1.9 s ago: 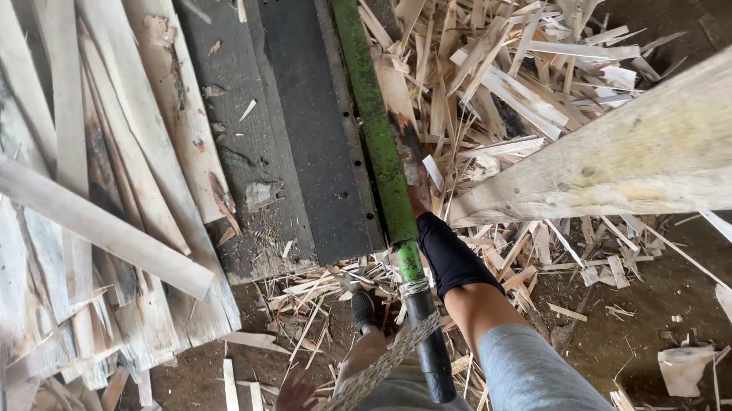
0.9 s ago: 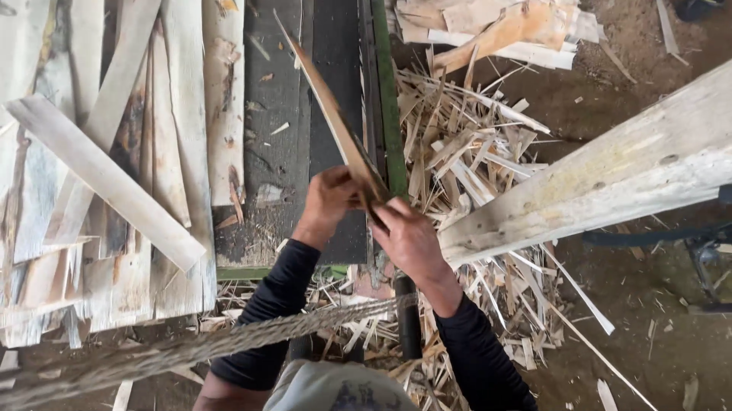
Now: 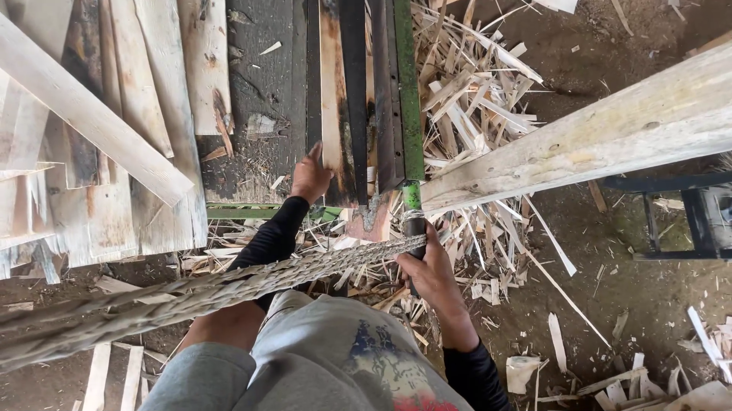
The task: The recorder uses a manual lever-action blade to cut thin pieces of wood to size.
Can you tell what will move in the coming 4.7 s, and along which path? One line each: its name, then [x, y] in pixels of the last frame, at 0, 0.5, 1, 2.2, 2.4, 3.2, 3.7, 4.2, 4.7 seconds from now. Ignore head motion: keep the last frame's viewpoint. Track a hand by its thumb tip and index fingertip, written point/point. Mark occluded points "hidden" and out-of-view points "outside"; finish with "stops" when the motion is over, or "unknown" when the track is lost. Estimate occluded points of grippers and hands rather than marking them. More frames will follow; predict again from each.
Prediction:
green lever blade with black handle: [404, 103] [400, 104] [406, 110] [392, 109] [389, 116] [382, 104] [394, 102] [386, 100] [385, 112]
short wood strip with dark edge: [335, 103] [333, 103] [334, 119] [353, 106] [352, 113] [319, 116] [278, 126] [276, 103] [267, 110]
left hand: [330, 170]/[320, 144] [325, 166]/[316, 145] [328, 183]/[320, 166] [342, 148]/[341, 123] [341, 151]/[338, 124] [302, 190]/[295, 178] [208, 136]/[222, 134] [205, 95]/[220, 91] [221, 147]/[231, 144]
right hand: [399, 253]/[412, 223] [395, 252]/[409, 223] [397, 249]/[411, 220] [399, 244]/[415, 219] [397, 251]/[412, 227] [377, 254]/[393, 234] [405, 250]/[409, 225] [409, 244]/[414, 230] [395, 245]/[412, 232]

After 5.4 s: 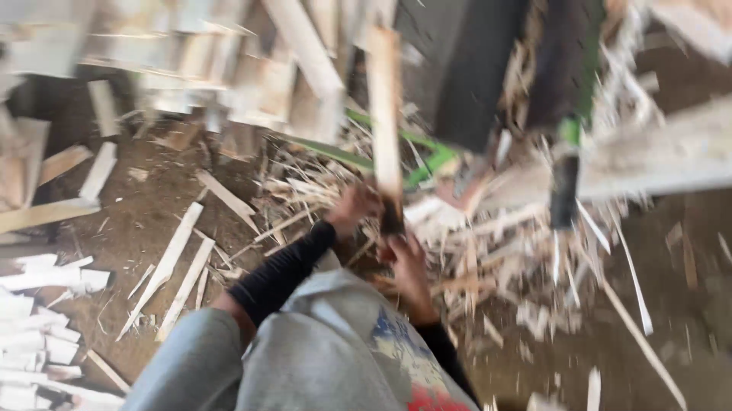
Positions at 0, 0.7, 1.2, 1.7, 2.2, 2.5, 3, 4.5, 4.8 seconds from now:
short wood strip with dark edge: [387, 128] outside hidden hidden hidden hidden hidden hidden hidden
medium pale wood strip: [300, 40] [300, 40] [300, 40] outside outside outside stops
long wood strip with dark stained end: outside outside outside outside outside outside outside outside [283, 6]
left hand: [367, 187]/[379, 186] outside [214, 91]/[202, 63] [264, 32]/[246, 7] [247, 44]/[256, 45] [246, 60]/[257, 65] [257, 85]/[257, 88] [238, 69]/[241, 63] [220, 57]/[228, 48]
right hand: [396, 239]/[394, 234] outside [304, 98]/[323, 64] [351, 96]/[359, 86] [330, 83]/[344, 74] [317, 83]/[338, 54] [263, 84]/[275, 91] [276, 114]/[305, 88] [275, 104]/[288, 103]

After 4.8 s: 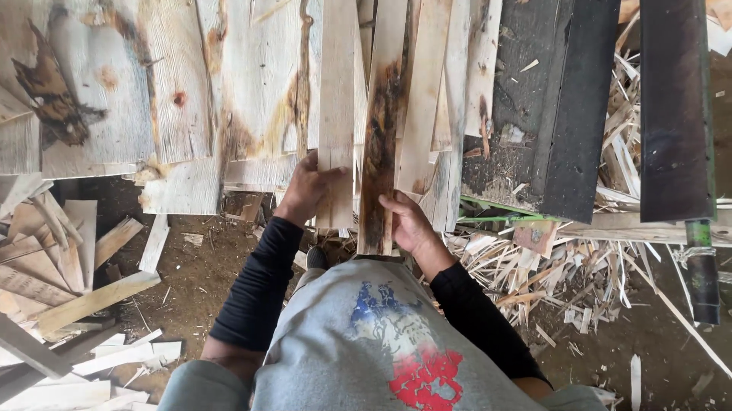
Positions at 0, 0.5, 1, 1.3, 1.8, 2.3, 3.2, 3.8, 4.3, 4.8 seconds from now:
green lever blade with black handle: [681, 114] [681, 114] [681, 114] [681, 114] [681, 114] [681, 114] outside outside [729, 174] outside
long pale wood strip: [337, 97] [349, 76] [353, 108] [353, 138] [389, 170] [384, 119] [471, 119] [476, 133] [456, 123] [456, 160]
long wood strip with dark stained end: [385, 103] [425, 101] [406, 63] stops
left hand: [339, 171]/[344, 158] [346, 171]/[346, 157] [319, 280]/[320, 245] [302, 231]/[285, 202] [315, 192]/[321, 181] [377, 169]/[379, 163] [493, 139]/[490, 133] [490, 145]/[482, 139] [492, 144]/[487, 135] [471, 213]/[460, 201]
right hand: [382, 201]/[386, 193] [412, 228]/[434, 201] [355, 123]/[366, 113] [330, 171]/[356, 156] [399, 268]/[395, 244] [622, 311]/[609, 299] [633, 296]/[648, 276] [706, 297]/[695, 280] [608, 295]/[613, 276] [558, 298]/[545, 284]

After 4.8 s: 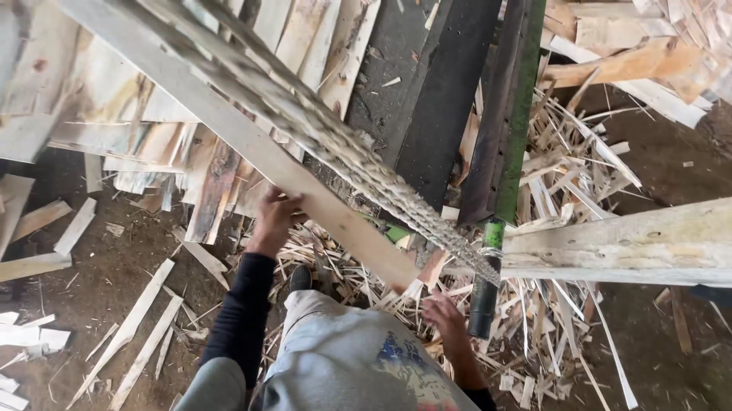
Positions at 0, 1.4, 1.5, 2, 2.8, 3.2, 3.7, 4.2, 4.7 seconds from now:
green lever blade with black handle: [511, 120] [511, 120] [511, 120] [511, 120] [530, 143] [517, 153] [520, 160] [537, 145] [533, 138]
long pale wood strip: [234, 128] [325, 124] stops
long wood strip with dark stained end: [223, 166] [336, 90] [346, 94] [360, 85] [338, 135] [338, 128] [343, 122] [345, 93] [369, 171]
left hand: [298, 192]/[298, 184] [323, 214]/[333, 210] [315, 182]/[333, 187] [352, 79]/[358, 72] [373, 149]/[370, 144] [399, 158]/[393, 152] [403, 149]/[399, 146] [392, 188]/[392, 186] [309, 189]/[309, 181]
right hand: [433, 302]/[433, 291] [362, 245]/[357, 241] [370, 251]/[363, 246] [431, 274]/[439, 260] [476, 285]/[490, 261] [463, 289]/[492, 265] [465, 277]/[489, 258] [476, 289]/[486, 271] [474, 287]/[493, 268]

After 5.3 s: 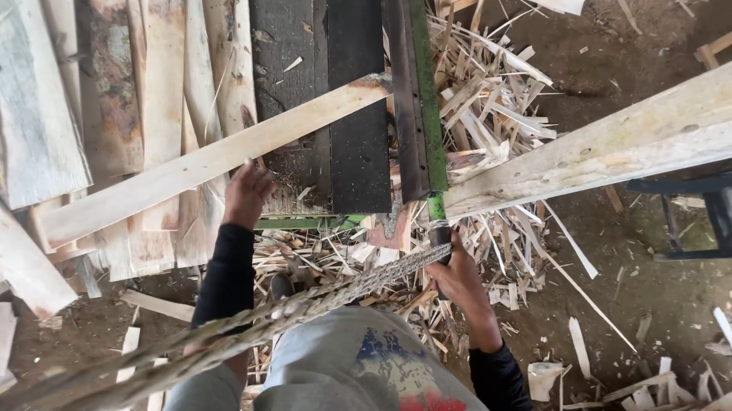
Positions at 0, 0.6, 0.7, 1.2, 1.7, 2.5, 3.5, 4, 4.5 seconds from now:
green lever blade with black handle: [422, 103] [420, 114] [418, 118] [435, 119] [402, 106] [407, 127] stops
long wood strip with dark stained end: [217, 158] [212, 140] [216, 129] [230, 114] [180, 137] [77, 241] outside stops
wide wood sheet with reddish bark patch: [390, 226] [390, 226] [390, 226] [390, 226] [390, 226] [390, 226] [390, 226] [390, 226] [481, 194]
left hand: [246, 163]/[261, 166] [244, 143]/[246, 139] [246, 138]/[247, 133] [248, 126]/[252, 125] [220, 144]/[222, 135] [70, 280]/[83, 269] unknown
right hand: [435, 264]/[441, 238] [429, 258]/[439, 229] [426, 259]/[438, 231] [442, 252]/[451, 228] [413, 256]/[419, 237] [254, 332]/[251, 318] [367, 336]/[366, 336] [385, 306]/[390, 312] [390, 256]/[398, 242]

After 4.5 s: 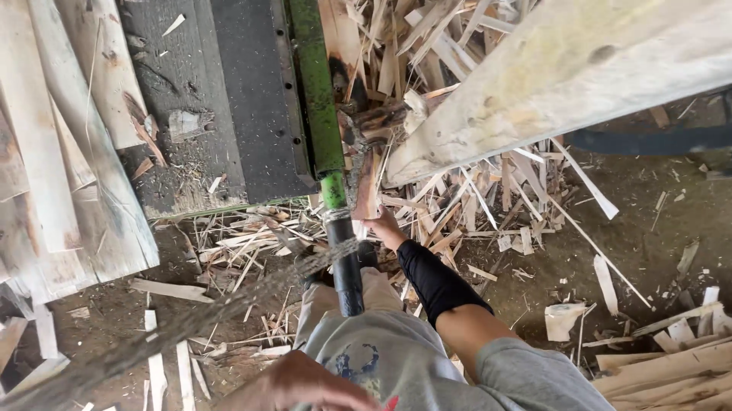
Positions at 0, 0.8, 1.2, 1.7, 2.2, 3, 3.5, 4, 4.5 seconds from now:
wide wood sheet with reddish bark patch: [364, 160] [376, 44] [388, 88] [379, 84] outside [158, 134] [227, 185] [207, 194] [159, 189]
right hand: [361, 221]/[375, 204] [361, 111]/[364, 117] [364, 164]/[371, 166] [378, 139]/[388, 130] [342, 68]/[340, 31] [291, 154]/[277, 134] [322, 244]/[325, 246] [234, 216]/[239, 187] [261, 232]/[247, 227]

